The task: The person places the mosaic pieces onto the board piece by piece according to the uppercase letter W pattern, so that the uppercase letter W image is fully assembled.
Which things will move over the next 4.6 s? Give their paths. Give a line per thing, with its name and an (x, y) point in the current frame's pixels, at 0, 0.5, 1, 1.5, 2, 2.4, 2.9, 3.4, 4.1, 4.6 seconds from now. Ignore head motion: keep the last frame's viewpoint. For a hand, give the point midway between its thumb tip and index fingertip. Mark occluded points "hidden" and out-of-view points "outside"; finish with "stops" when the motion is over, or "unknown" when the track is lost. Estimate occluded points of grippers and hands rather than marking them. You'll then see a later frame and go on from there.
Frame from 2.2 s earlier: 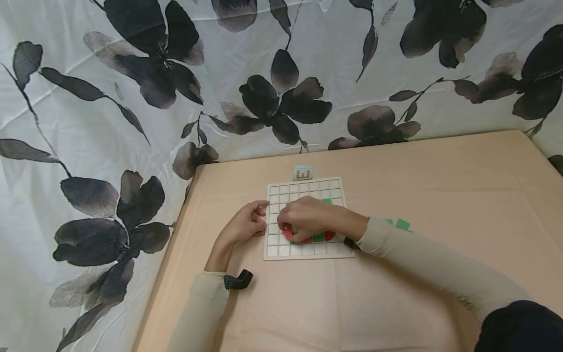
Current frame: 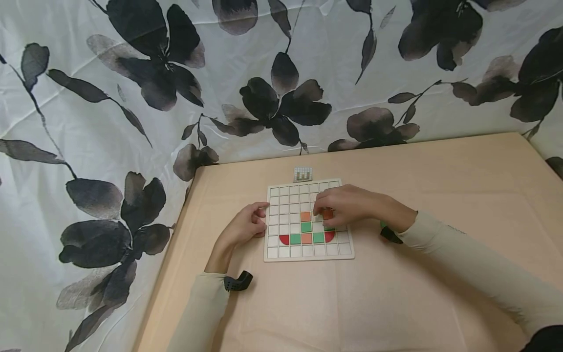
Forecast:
orange square tile: (386, 240) (386, 240) (386, 240) (386, 240) (386, 240) (386, 240) (387, 236) (382, 233) (366, 226) (346, 222)
right hand: (319, 221) (348, 218) (366, 220) (380, 225) (387, 230) (389, 235) (388, 240) (382, 237) (367, 228) (346, 224)

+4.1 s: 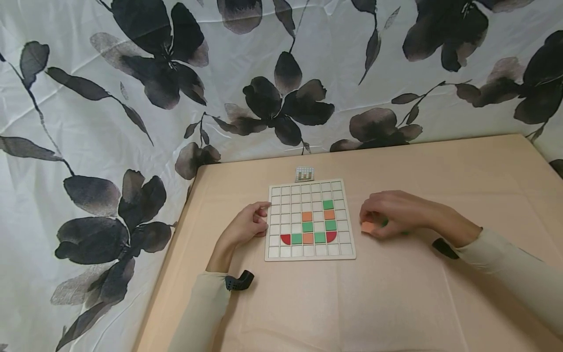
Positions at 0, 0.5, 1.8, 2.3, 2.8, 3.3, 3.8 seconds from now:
orange square tile: (368, 227) (348, 222) (294, 215) (285, 218) stops
right hand: (369, 229) (348, 224) (293, 217) (284, 219) (285, 218) (294, 213) (325, 213)

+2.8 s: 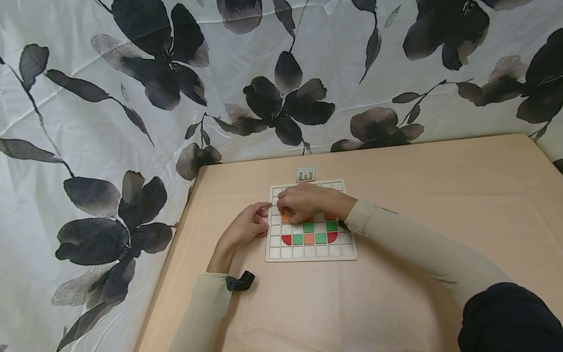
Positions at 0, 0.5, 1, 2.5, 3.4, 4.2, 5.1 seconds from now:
green square tile: (390, 226) (390, 226) (390, 226) (388, 229) (385, 228) (386, 229) (353, 214)
right hand: (286, 218) (295, 213) (326, 213) (391, 229) (386, 233) (387, 232) (353, 215)

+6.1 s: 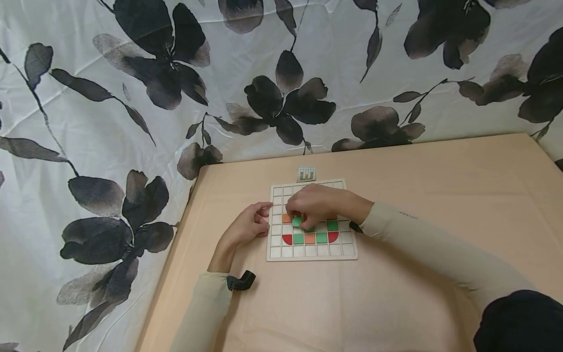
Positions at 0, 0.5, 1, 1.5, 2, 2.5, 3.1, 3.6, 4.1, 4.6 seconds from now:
green square tile: (406, 224) (406, 224) (406, 224) (406, 224) (406, 224) (406, 224) (411, 226) (409, 223) (407, 223) (390, 215)
right hand: (296, 223) (287, 229) (289, 225) (321, 216) (368, 216) (401, 225) (413, 230) (410, 225) (408, 225) (390, 218)

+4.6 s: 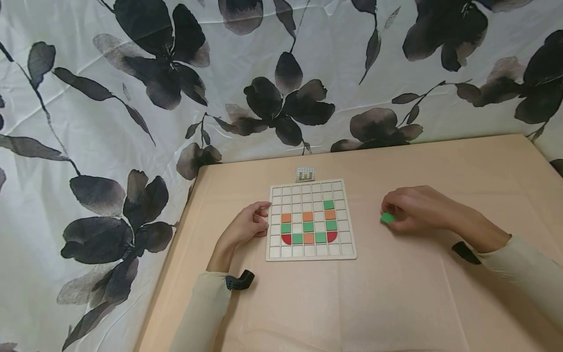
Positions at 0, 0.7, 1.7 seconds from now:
green square tile: (387, 218) (342, 201) (289, 204)
right hand: (387, 220) (341, 203) (288, 206)

